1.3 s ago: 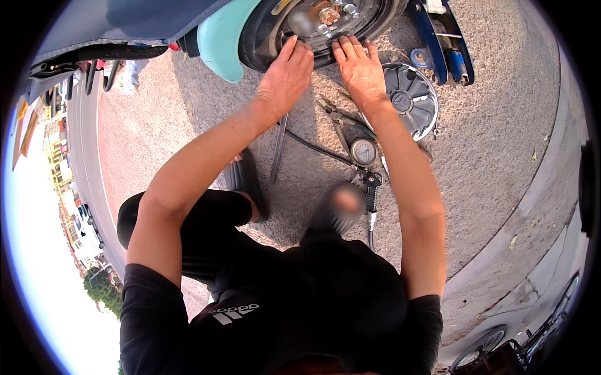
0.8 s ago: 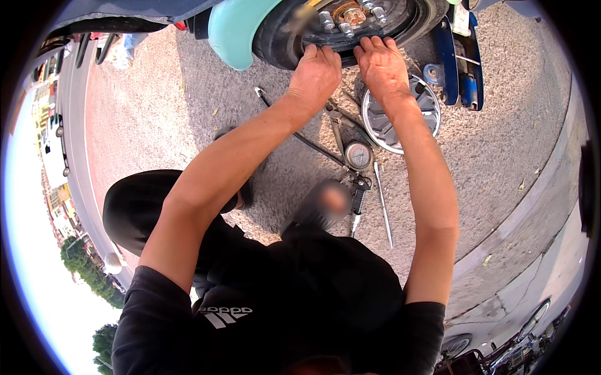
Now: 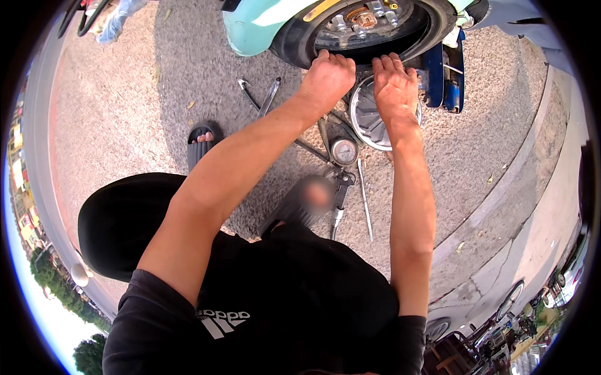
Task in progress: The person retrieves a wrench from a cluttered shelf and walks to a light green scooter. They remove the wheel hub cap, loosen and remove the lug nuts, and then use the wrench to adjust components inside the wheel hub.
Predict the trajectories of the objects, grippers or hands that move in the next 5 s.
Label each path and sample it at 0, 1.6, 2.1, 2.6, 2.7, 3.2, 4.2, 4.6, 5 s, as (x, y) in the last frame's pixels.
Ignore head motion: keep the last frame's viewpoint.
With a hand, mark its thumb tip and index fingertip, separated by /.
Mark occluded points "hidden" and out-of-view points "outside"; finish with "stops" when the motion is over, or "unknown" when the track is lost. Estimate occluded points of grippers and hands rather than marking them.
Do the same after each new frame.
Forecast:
metal tire lever: (365, 200) (365, 200) (365, 200) (365, 200) (365, 200) (367, 188) (340, 242) (335, 280) (242, 126)
black rubber tire: (362, 24) (356, 36) (360, 40) (359, 42) (354, 39) (356, 34) stops
left hand: (335, 73)/(337, 70) (315, 75)/(317, 76) (334, 67)/(336, 67) (328, 66)/(331, 65) (327, 65)/(333, 61) (238, 42)/(249, 39) (296, 70)/(300, 71) (286, 99)/(294, 90) (193, 82)/(207, 69)
right hand: (380, 72)/(378, 65) (385, 56)/(382, 52) (382, 71)/(378, 61) (380, 73)/(377, 65) (377, 70)/(374, 63) (366, 190)/(375, 179) (316, 278)/(319, 280) (319, 306)/(319, 309) (282, 145)/(290, 148)

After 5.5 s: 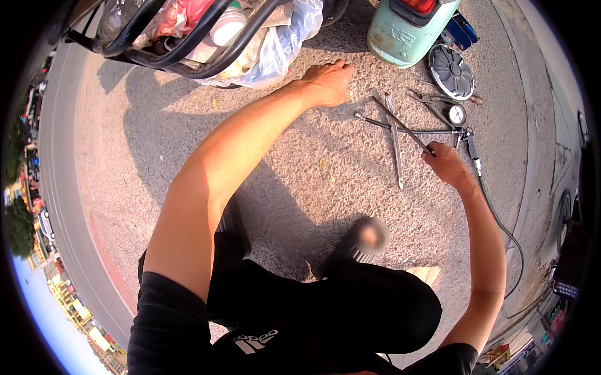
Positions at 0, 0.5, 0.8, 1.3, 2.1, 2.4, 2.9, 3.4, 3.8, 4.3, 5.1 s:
metal tire lever: (405, 127) (414, 179) (393, 179) (359, 100) (332, 69) (330, 62) (329, 59) (329, 67) (327, 61) (323, 66) (332, 76)
left hand: (348, 88)/(345, 68) (353, 108)/(354, 89) (348, 92)/(345, 78) (364, 71)/(368, 80) (371, 47)/(370, 55) (373, 42)/(365, 48) (378, 46)/(374, 52) (371, 44)/(364, 46) (372, 37)/(366, 44) (365, 44)/(365, 48) (373, 48)/(366, 54)
right hand: (424, 151)/(429, 154) (414, 212)/(411, 220) (387, 198)/(382, 200) (346, 130)/(341, 133) (313, 78)/(319, 74) (312, 68)/(317, 65) (317, 63)/(322, 62) (310, 71)/(324, 72) (310, 71)/(325, 71) (310, 69)/(321, 68) (316, 77)/(329, 78)

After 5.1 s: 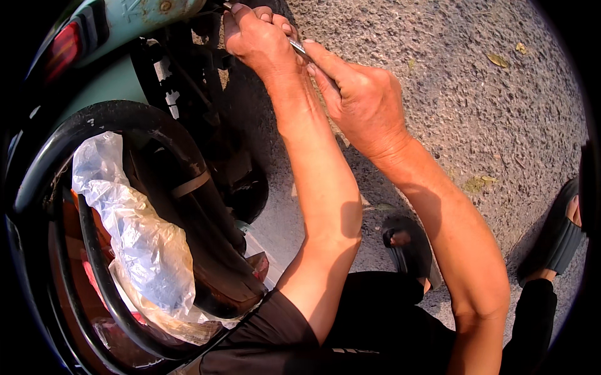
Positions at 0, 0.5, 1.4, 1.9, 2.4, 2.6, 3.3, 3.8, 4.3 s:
metal tire lever: (293, 44) (309, 32) (284, 51) (293, 23) (273, 52) (270, 47) (287, 22) (300, 4) (243, 59)
left hand: (237, 6)/(254, 8) outside/(261, 2) (228, 3)/(241, 3) outside (237, 4)/(255, 21) outside/(253, 13) outside outside (244, 35)/(244, 28)
right hand: (313, 71)/(308, 47) (326, 59)/(329, 45) (302, 83)/(296, 56) (314, 54)/(307, 35) (279, 77)/(286, 83) (282, 71)/(293, 91) outside (323, 19)/(343, 40) (250, 92)/(257, 101)

